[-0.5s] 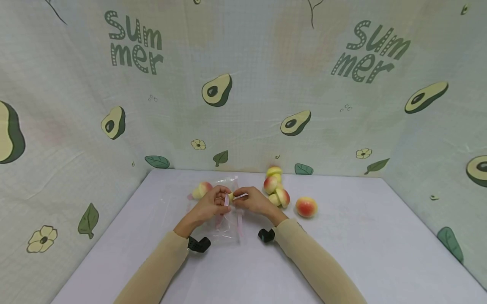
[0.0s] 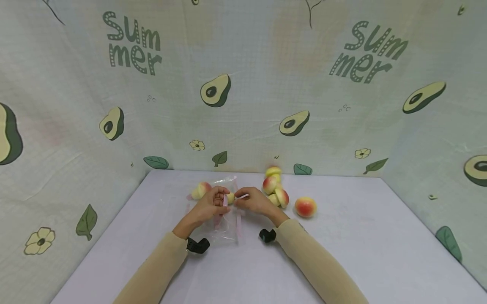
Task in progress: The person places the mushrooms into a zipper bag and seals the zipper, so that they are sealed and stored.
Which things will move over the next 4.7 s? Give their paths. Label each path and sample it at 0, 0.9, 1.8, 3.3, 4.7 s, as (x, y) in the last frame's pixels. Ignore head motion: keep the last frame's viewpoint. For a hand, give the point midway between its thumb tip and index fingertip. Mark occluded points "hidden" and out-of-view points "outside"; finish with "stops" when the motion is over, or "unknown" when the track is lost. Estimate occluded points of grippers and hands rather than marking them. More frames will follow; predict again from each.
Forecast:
right hand: (235, 202) (248, 192) (273, 190) (275, 199) (275, 202)

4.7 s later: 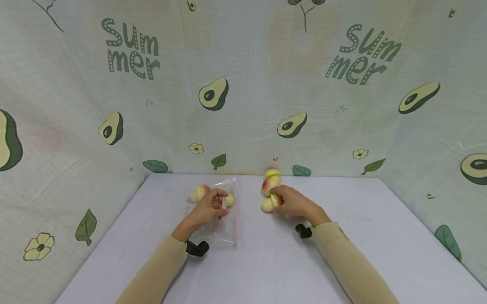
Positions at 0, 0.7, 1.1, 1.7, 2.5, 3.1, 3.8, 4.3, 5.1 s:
yellow toy mushroom with red cap: (271, 203) (269, 202) (265, 201) (259, 200) (246, 200) (240, 200) (236, 199) stops
right hand: (274, 203) (272, 203) (267, 201) (261, 200) (248, 201) (242, 201) (236, 200) stops

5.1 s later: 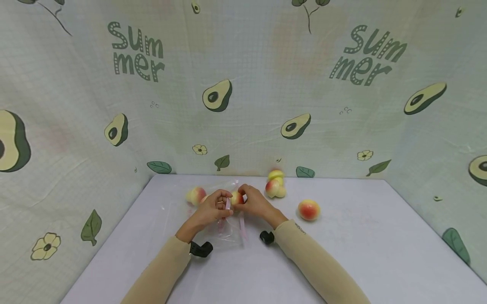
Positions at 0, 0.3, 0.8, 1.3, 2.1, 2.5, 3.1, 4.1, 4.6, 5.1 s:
right hand: (236, 203) (237, 203) (236, 201) (235, 203) (253, 202) (264, 203) (281, 205) (296, 206) (302, 208) (305, 210)

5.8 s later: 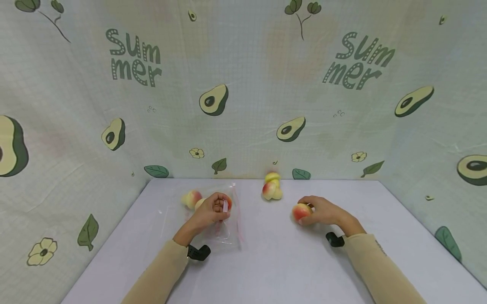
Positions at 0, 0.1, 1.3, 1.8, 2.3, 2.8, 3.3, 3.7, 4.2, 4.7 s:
yellow toy mushroom with red cap: (302, 213) (301, 213) (296, 207) (295, 207) (293, 207) (288, 209) (279, 213) (270, 213) (255, 213) (247, 215)
right hand: (301, 215) (301, 214) (298, 207) (298, 208) (296, 208) (291, 210) (281, 213) (273, 213) (258, 214) (250, 214)

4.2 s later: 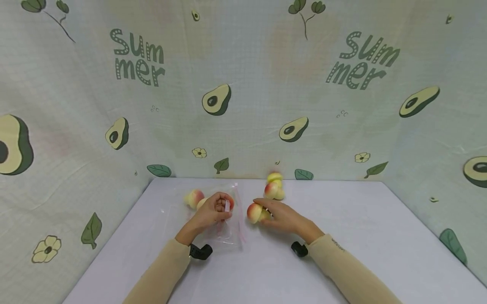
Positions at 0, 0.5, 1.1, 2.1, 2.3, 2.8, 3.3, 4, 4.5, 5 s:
yellow toy mushroom with red cap: (257, 214) (249, 215) (244, 215) (238, 214) (237, 214) (235, 216) (229, 219) (226, 220) stops
right hand: (260, 214) (252, 215) (249, 215) (243, 215) (244, 215) (240, 216) (235, 218) stops

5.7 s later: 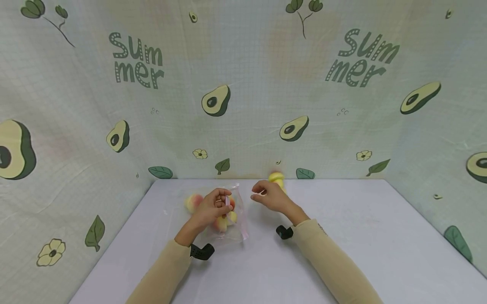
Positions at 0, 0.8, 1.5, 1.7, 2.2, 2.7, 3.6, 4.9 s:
yellow toy mushroom with red cap: (274, 191) (272, 192) (272, 192) (272, 192) (271, 193) (270, 193) (266, 199) (245, 209)
right hand: (254, 196) (272, 187) (274, 189) (274, 191) (273, 192) (272, 192) (268, 198) (244, 211)

